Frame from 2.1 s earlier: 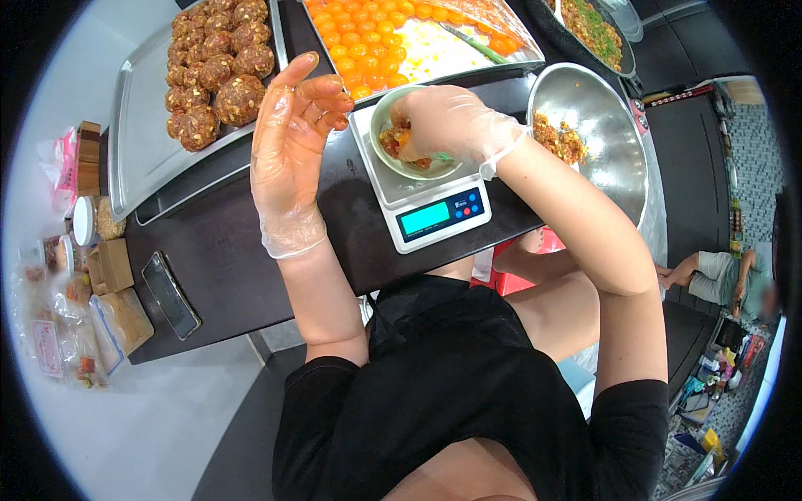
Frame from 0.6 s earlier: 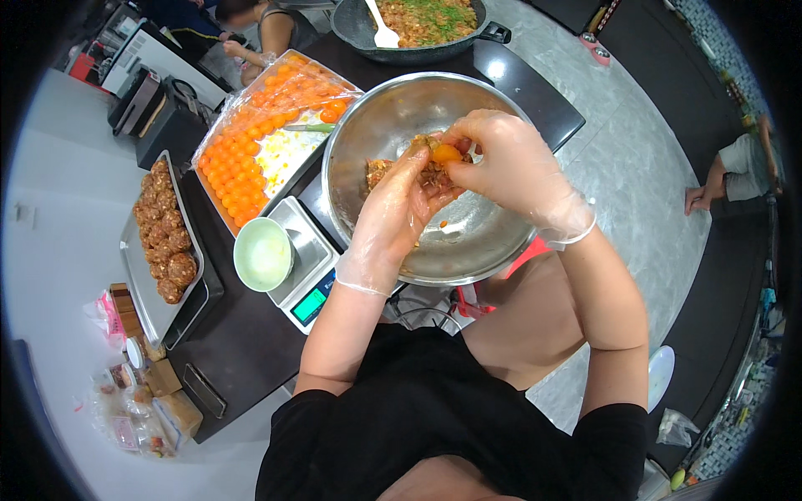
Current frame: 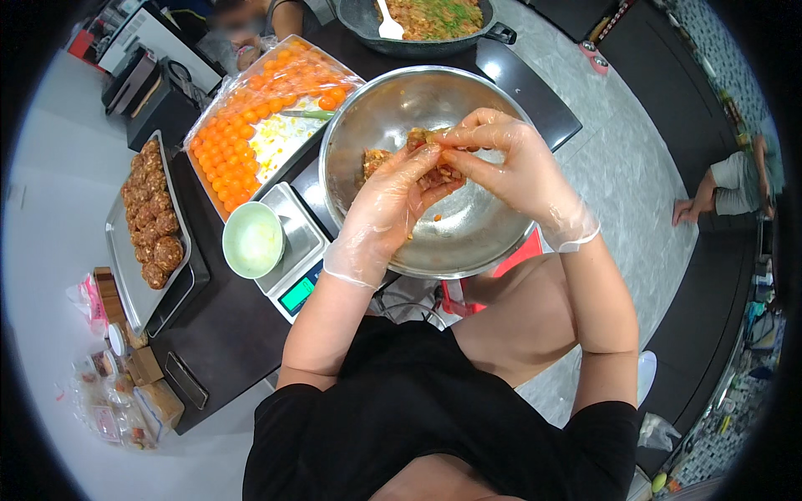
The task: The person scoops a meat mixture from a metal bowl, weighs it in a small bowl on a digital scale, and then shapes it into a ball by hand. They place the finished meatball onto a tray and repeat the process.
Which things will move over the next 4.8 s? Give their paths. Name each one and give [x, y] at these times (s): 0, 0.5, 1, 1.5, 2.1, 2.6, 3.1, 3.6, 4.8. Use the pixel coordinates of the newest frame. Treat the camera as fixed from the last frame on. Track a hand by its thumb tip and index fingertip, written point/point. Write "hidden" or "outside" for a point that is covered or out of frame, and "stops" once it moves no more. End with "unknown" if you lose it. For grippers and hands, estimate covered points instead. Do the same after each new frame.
meatball with egg yolk filling: [435, 163] [447, 165] [440, 163] [458, 168] [450, 166] [448, 168] [457, 167] hidden [465, 159]
left hand: [428, 143]/[442, 136] [426, 149]/[457, 144] [431, 151]/[450, 133] [424, 153]/[457, 143] [421, 145]/[450, 130] [433, 147]/[459, 128] [441, 135]/[471, 126] [430, 121]/[455, 111] [421, 127]/[460, 113]
right hand: [456, 161]/[442, 140] [475, 185]/[460, 147] [460, 179]/[460, 158] [457, 186]/[447, 144] [430, 187]/[435, 122] [436, 187]/[438, 124] [448, 172]/[435, 125] [437, 160]/[422, 122] [435, 163]/[441, 105]

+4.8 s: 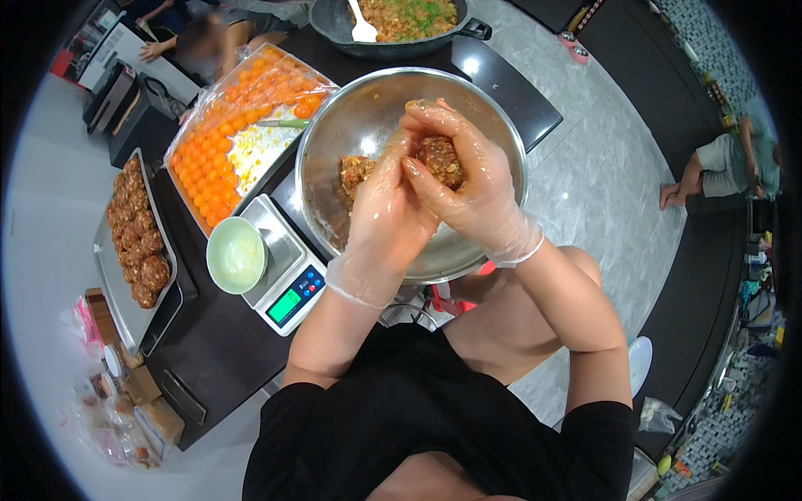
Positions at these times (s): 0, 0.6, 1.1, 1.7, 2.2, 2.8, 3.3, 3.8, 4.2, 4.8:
meatball with egg yolk filling: [439, 163] [440, 165] [418, 187] [422, 169] [424, 154] [403, 155] [398, 150] [393, 146] [399, 167] [402, 164]
left hand: [393, 133]/[432, 116] [416, 149]/[452, 139] [395, 146]/[429, 129] [399, 132]/[441, 127] [373, 126]/[422, 116] [345, 120]/[410, 113] [374, 134]/[403, 125] [363, 123]/[404, 108] [384, 107]/[432, 99] [381, 114]/[421, 113]
right hand: [409, 170]/[411, 110] [419, 180]/[415, 102] [409, 172]/[396, 132] [397, 172]/[394, 135] [392, 152]/[392, 111] [408, 113]/[400, 77] [387, 148]/[377, 98] [412, 128]/[401, 80] [374, 155]/[378, 117] [393, 141]/[387, 106]

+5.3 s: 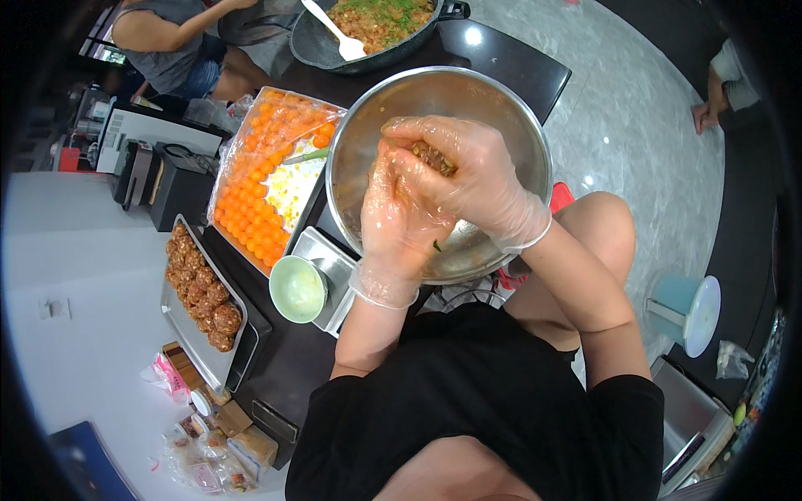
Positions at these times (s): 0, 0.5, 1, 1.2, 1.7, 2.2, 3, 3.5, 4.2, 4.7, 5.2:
meatball with egg yolk filling: [431, 158] [416, 152] [414, 155] [414, 155] [419, 168] [426, 154] [415, 160] hidden hidden hidden hidden
left hand: [380, 146]/[428, 125] [387, 135]/[426, 116] [401, 134]/[440, 122] [379, 136]/[420, 116] [376, 124]/[416, 108] [388, 143]/[422, 114] [382, 136]/[412, 113] [393, 132]/[431, 116] [393, 139]/[432, 125] [406, 129]/[450, 107] [370, 132]/[424, 103]
right hand: [395, 178]/[392, 136] [395, 158]/[389, 129] [405, 149]/[392, 132] [436, 98]/[411, 85] [392, 181]/[384, 118] [397, 169]/[391, 126] [405, 138]/[391, 117] [403, 159]/[393, 129] [405, 149]/[399, 129] [379, 175]/[380, 161] [374, 189]/[366, 169]

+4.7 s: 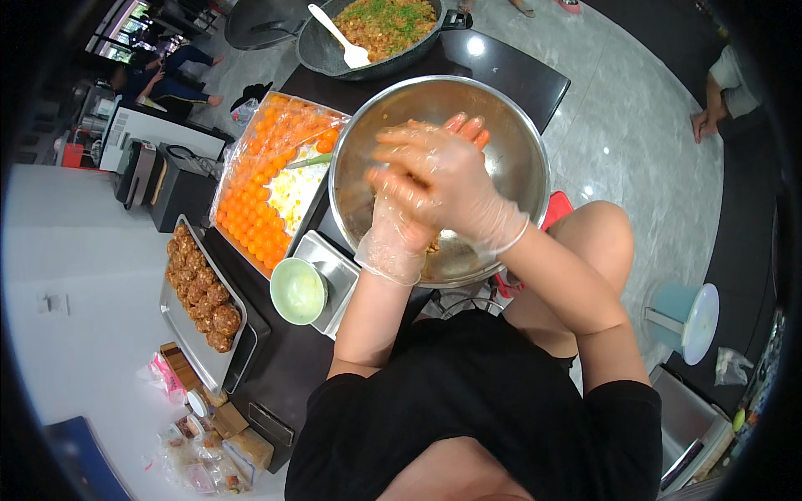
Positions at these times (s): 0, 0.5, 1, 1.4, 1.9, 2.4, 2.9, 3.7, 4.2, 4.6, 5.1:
meatball with egg yolk filling: hidden hidden hidden hidden hidden [417, 169] [434, 164] [422, 168] [416, 165] [411, 163] [423, 165]
left hand: [410, 136]/[452, 115] [374, 137]/[428, 110] [400, 140]/[432, 123] [387, 142]/[417, 125] [384, 151]/[422, 127] [387, 147]/[417, 132] [387, 152]/[418, 138] [385, 153]/[415, 128] stops
right hand: [382, 179]/[384, 165] [378, 192]/[370, 172] [387, 179]/[386, 159] [383, 180]/[373, 155] [382, 187]/[372, 166] [423, 136]/[406, 120] [400, 182]/[389, 137] [398, 191]/[390, 131] [408, 169]/[394, 136] [414, 147]/[397, 135] [400, 172]/[391, 126]

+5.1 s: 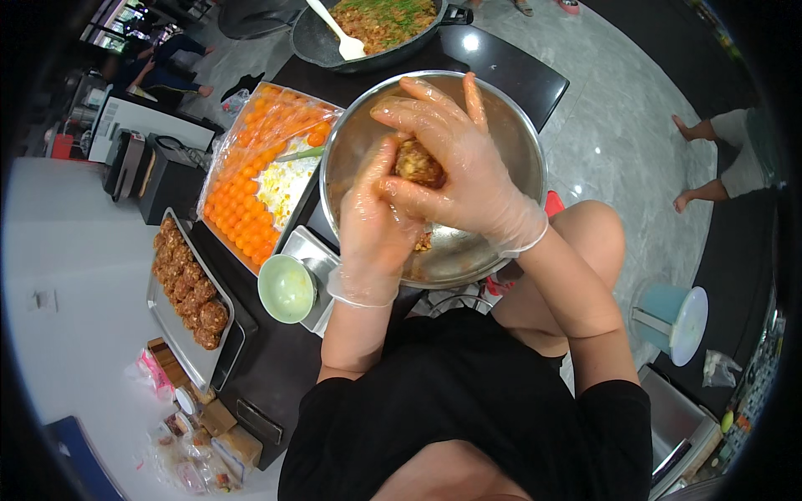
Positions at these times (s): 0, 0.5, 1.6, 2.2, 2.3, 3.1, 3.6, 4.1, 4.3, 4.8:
meatball with egg yolk filling: [419, 163] [417, 166] [417, 165] [422, 173] [423, 174] [408, 173] [398, 172] [414, 171] [420, 186] [372, 189]
left hand: [383, 151]/[412, 124] [387, 151]/[408, 125] [388, 146]/[409, 124] [390, 159]/[418, 136] [396, 156]/[421, 132] [384, 155]/[416, 131] [361, 141]/[390, 119] [379, 166]/[416, 147] [376, 159]/[405, 147] [342, 154]/[370, 155]
right hand: [394, 169]/[387, 121] [410, 129]/[388, 120] [410, 123]/[392, 105] [402, 156]/[384, 137] [408, 146]/[389, 141] [383, 150]/[389, 130] [378, 165]/[371, 130] [372, 188]/[372, 158] [387, 140]/[373, 139] [406, 113]/[392, 118]

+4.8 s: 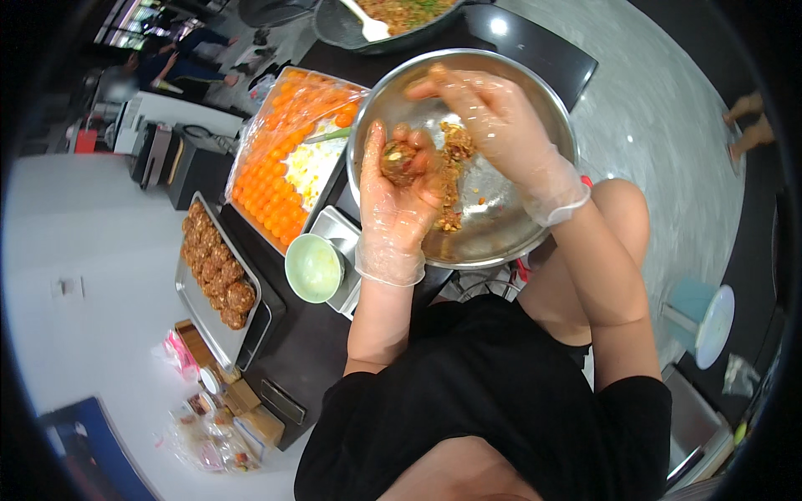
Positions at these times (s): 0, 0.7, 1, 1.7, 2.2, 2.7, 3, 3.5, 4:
meatball with egg yolk filling: [401, 163] [249, 301] [230, 322] [238, 322] [235, 325] stops
loose portion of meat mixture: hidden hidden hidden hidden hidden [418, 167] [436, 154] [384, 178] [405, 166]
left hand: [371, 129]/[400, 131] [215, 323]/[210, 321] [236, 316]/[226, 310] [229, 321]/[220, 316] [214, 306]/[201, 300] [400, 206]/[393, 183] [417, 197]/[413, 176] [425, 172]/[394, 131] [373, 141]/[406, 122]
right hand: [436, 87]/[422, 93] [494, 83]/[484, 88] [484, 88]/[481, 90] [479, 96]/[476, 91] [504, 98]/[504, 93] [494, 137]/[483, 109] [479, 155]/[448, 131] [439, 180]/[403, 138] [412, 190]/[392, 146]

